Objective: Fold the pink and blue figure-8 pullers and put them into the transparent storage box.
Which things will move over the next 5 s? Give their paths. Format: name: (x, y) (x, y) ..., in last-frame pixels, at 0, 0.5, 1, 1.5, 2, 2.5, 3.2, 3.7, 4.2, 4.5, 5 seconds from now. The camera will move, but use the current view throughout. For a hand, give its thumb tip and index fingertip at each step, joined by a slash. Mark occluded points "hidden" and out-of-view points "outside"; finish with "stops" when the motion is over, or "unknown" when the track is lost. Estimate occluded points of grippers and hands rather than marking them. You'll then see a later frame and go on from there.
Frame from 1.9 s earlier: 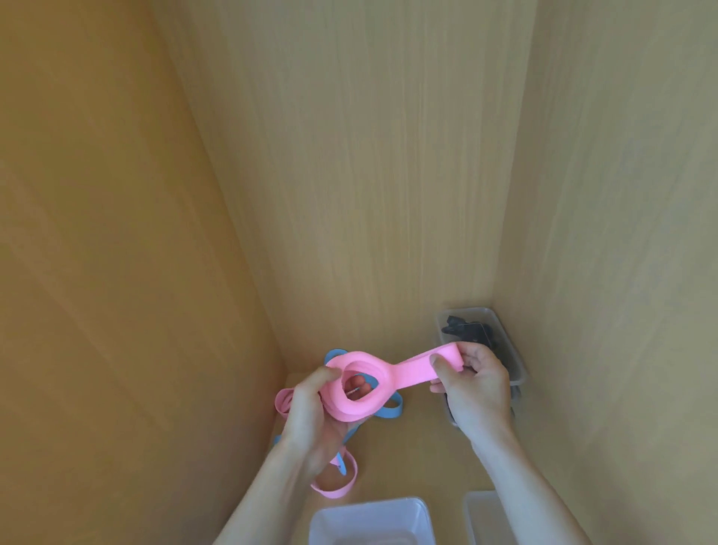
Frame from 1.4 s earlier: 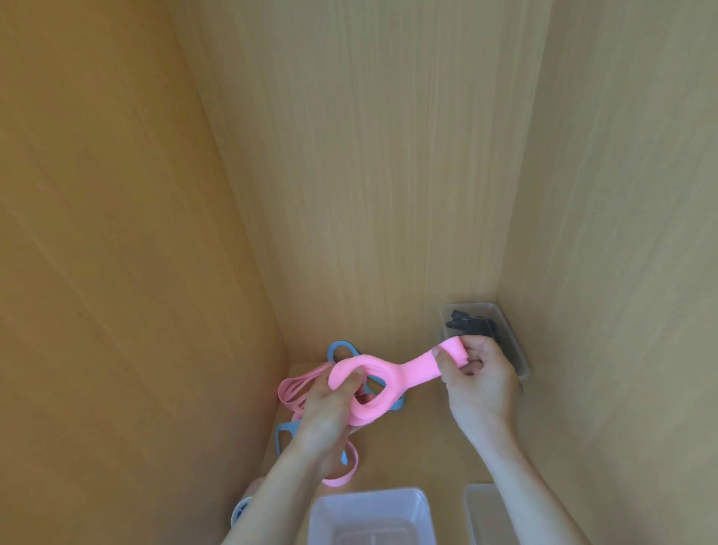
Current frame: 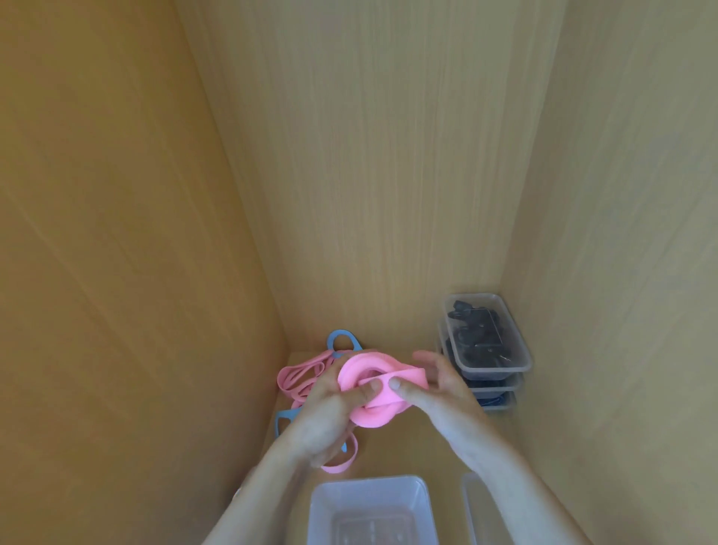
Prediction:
folded bundle of pink figure-8 pullers: (377, 389) (383, 400) (389, 399) (390, 409) (378, 416) (366, 440) (360, 533) (356, 535) (379, 535) (334, 517) (342, 520)
left hand: (382, 383)/(385, 366) (387, 398)/(387, 385) (367, 404)/(380, 403) (376, 420)/(395, 406) (362, 415)/(386, 404) (349, 434)/(363, 399) outside/(352, 489) outside/(346, 495) outside/(376, 478) outside/(415, 462) outside/(432, 479)
right hand: (387, 386)/(399, 363) (376, 412)/(397, 397) (382, 403)/(397, 394) (378, 412)/(395, 397) (382, 424)/(387, 397) (364, 464)/(373, 437) (372, 522)/(386, 492) (369, 522)/(381, 503) (420, 496)/(416, 495) (463, 521)/(475, 527) (470, 537)/(482, 543)

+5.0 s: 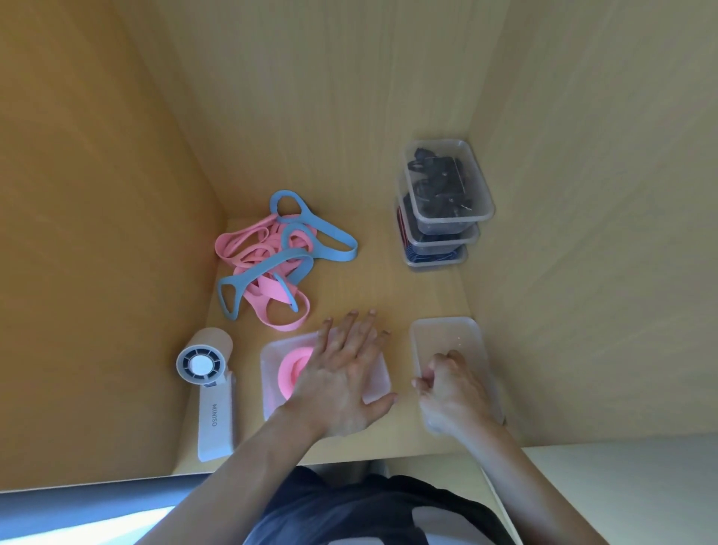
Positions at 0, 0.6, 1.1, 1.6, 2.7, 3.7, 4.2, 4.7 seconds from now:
folded bundle of pink figure-8 pullers: (295, 371) (291, 374) (321, 380) stops
transparent box lid: (451, 365) (444, 362) (362, 331) (324, 335) (328, 370) (328, 374) (322, 373) (317, 373)
left hand: (394, 394)/(384, 330) (398, 397)/(385, 332) (318, 328)/(331, 316) (259, 348)/(254, 340) (319, 379)/(297, 337) (323, 387)/(295, 348) (317, 384)/(293, 343) (312, 383)/(296, 340)
right hand: (416, 372)/(426, 376) (428, 357)/(434, 364) (408, 342)/(410, 352) (380, 316)/(380, 314) (350, 361)/(350, 321) (345, 369)/(341, 326) (340, 366)/(336, 324) (330, 371)/(333, 323)

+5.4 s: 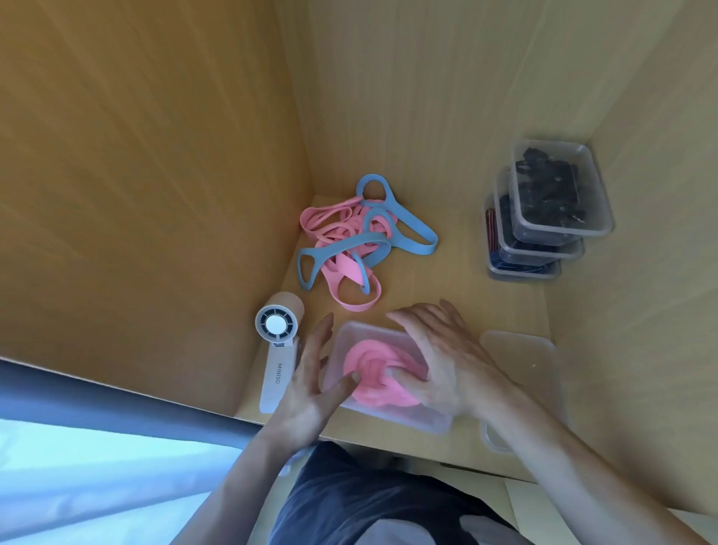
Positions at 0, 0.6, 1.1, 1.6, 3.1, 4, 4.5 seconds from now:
folded bundle of pink figure-8 pullers: (379, 373) (373, 371) (383, 346) (393, 321) (375, 293) (386, 271) (418, 267)
transparent storage box: (387, 379) (377, 373) (386, 350) (395, 327) (388, 297) (391, 282) (424, 282)
transparent box lid: (388, 370) (377, 363) (386, 337) (395, 310) (389, 273) (387, 266) (423, 276)
right hand: (385, 367)/(390, 309) (366, 412)/(373, 329) unknown

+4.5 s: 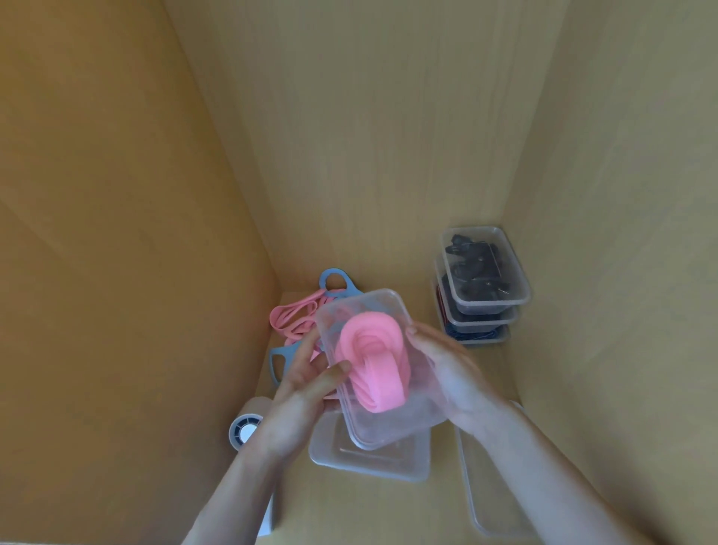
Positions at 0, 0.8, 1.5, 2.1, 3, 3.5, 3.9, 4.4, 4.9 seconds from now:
folded bundle of pink figure-8 pullers: (374, 360) (427, 299) (483, 255) (485, 238) stops
transparent storage box: (381, 372) (435, 306) (486, 263) (491, 244) (501, 246) stops
transparent box lid: (381, 365) (438, 299) (492, 252) (495, 233) (502, 236) stops
blue figure-8 puller: (285, 355) (285, 355) (285, 355) (285, 355) (285, 355) (302, 346) (333, 321) (377, 329) (370, 299)
left hand: (354, 364)/(345, 317) (404, 289)/(391, 271) (476, 298)/(464, 246) (481, 278)/(445, 224) (289, 406)/(285, 372) (259, 432)/(268, 392) (283, 405)/(293, 389) (314, 355)/(298, 338) (324, 327)/(305, 338)
right hand: (402, 332)/(387, 325) (460, 344)/(433, 343) (482, 313)/(495, 299) (461, 357)/(458, 340) (351, 365)/(329, 358) (334, 347)/(329, 338) (372, 321)/(369, 322) (396, 330)/(396, 330) (388, 303)/(389, 301)

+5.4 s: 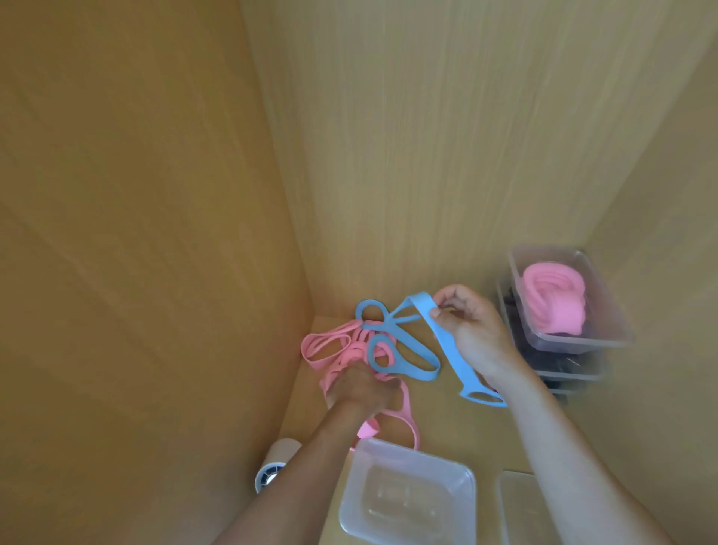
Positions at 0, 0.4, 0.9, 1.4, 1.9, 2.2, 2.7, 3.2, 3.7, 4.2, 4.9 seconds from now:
blue figure-8 puller: (443, 335) (435, 346) (416, 360) stops
pink figure-8 puller: (384, 410) (384, 410) (365, 412) (358, 409) (364, 383) (367, 367) (332, 363) (297, 366) (313, 365) (323, 326) (312, 318)
pink figure-8 puller: hidden hidden hidden hidden (349, 402) (349, 402) (349, 402) (349, 387) (357, 326) (370, 255) (301, 294)
left hand: (396, 382)/(381, 383) (347, 381)/(332, 353) (342, 382)/(348, 370) (337, 344)/(356, 340) (325, 308)/(337, 323) (330, 309)/(336, 319) (301, 279)/(321, 294) (271, 280)/(293, 289) (313, 287)/(325, 294) (325, 234)/(338, 244) (330, 220)/(332, 239)
right hand: (429, 312)/(432, 310) (428, 334)/(431, 323) (398, 410)/(395, 411) (390, 383)/(392, 392) (394, 342)/(386, 341) (399, 334)/(388, 339) (375, 359)/(378, 374) (360, 366)/(363, 367) (380, 302)/(369, 305) (409, 230)/(393, 229) (371, 271)/(366, 275)

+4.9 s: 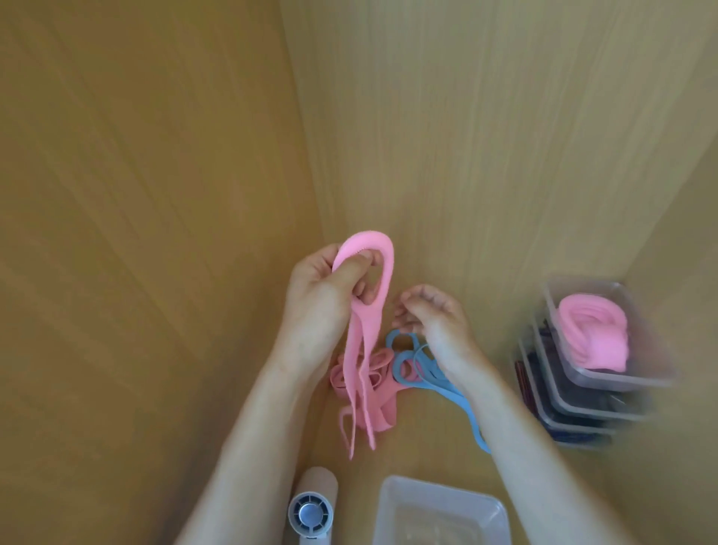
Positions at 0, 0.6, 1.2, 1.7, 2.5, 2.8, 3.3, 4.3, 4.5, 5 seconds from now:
pink figure-8 puller: (352, 354) (306, 370) (330, 353) (372, 345) (429, 327) (462, 318) (508, 255) (537, 212) (526, 168) (569, 202)
pink figure-8 puller: (368, 348) (263, 342) (310, 314) (351, 336) (486, 365) (562, 378) (607, 260) (682, 205) outside (620, 178)
pink figure-8 puller: (381, 399) (368, 414) (388, 348) (447, 322) (504, 337) (586, 391) (642, 273) outside hidden outside
left hand: (368, 256)/(370, 274) (320, 282)/(314, 306) (339, 266)/(353, 284) (376, 249)/(392, 266) (458, 167)/(468, 194) (522, 120)/(554, 154) (495, 13)/(531, 66) (511, 239)/(561, 240) (484, 200)/(537, 194) (521, 212)/(575, 204)
right hand: (402, 302)/(398, 306) (353, 392)/(346, 362) (393, 331)/(393, 317) (440, 253)/(445, 221) (455, 282)/(456, 244) (556, 178)/(572, 136) (576, 53)/(592, 21) outside outside outside

